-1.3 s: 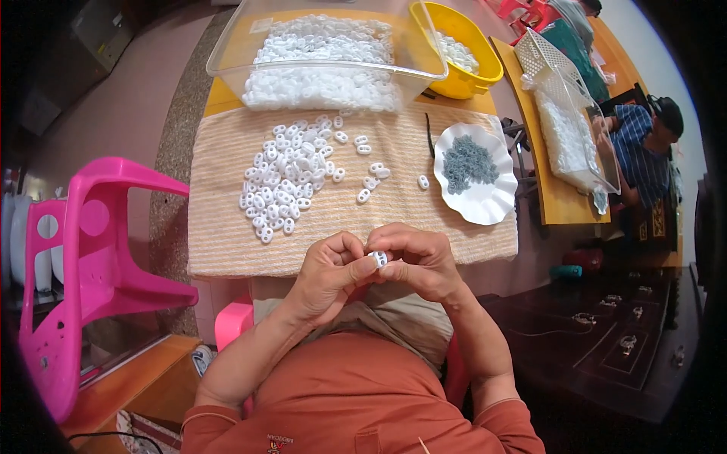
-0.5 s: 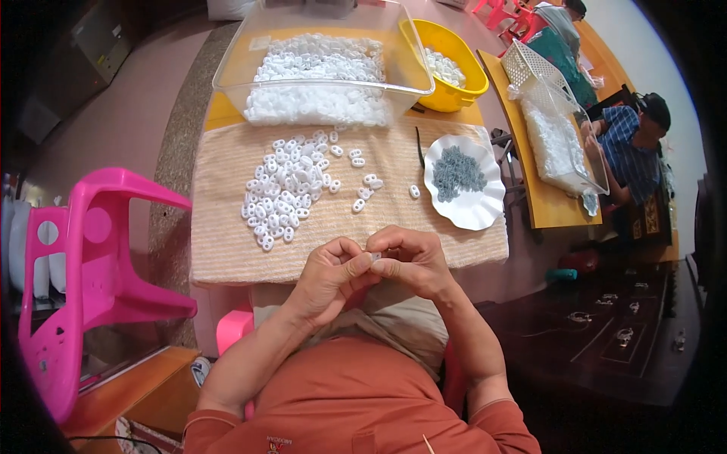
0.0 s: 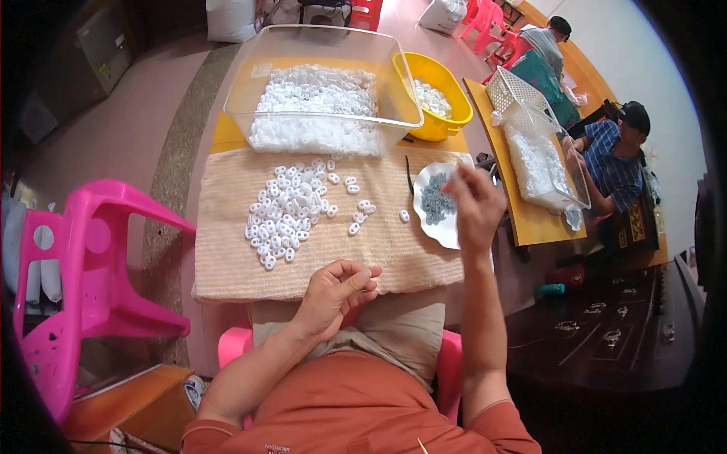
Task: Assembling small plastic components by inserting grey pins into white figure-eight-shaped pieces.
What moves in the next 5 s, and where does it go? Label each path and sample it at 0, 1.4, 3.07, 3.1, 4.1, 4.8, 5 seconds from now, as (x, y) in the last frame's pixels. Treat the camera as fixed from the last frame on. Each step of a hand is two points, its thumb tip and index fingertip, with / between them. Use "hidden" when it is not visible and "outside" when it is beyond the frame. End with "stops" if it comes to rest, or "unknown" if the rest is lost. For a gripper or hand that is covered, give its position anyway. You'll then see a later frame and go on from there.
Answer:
white figure-eight plastic piece: (370, 209) hidden hidden hidden (376, 223) stops
right hand: (455, 178)/(454, 167) (374, 223)/(373, 215) (370, 220)/(367, 215) (371, 221)/(367, 215) (392, 227)/(381, 214) (374, 268)/(369, 256) (373, 270)/(367, 259)

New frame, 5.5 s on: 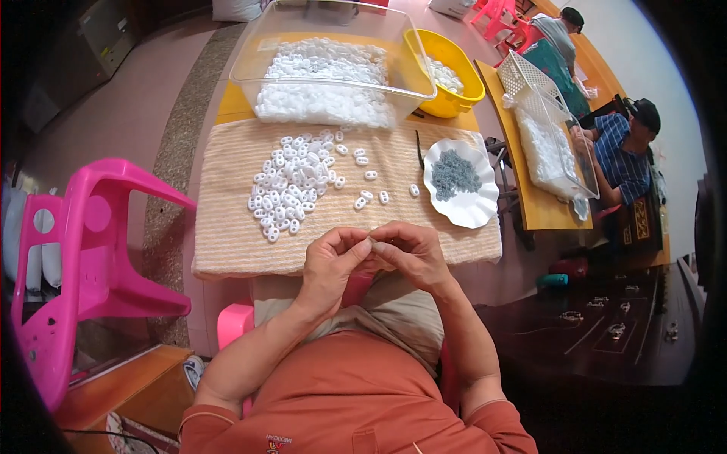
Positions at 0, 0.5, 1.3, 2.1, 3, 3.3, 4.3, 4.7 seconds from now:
left hand: (366, 242)/(370, 236) (370, 245)/(374, 241) (375, 255)/(370, 249) stops
right hand: (379, 247)/(372, 240) (381, 248)/(374, 239) (385, 251)/(380, 243) (468, 198)/(467, 187) (463, 203)/(461, 196) (457, 208)/(453, 203) (385, 248)/(380, 248) (381, 250)/(379, 252)

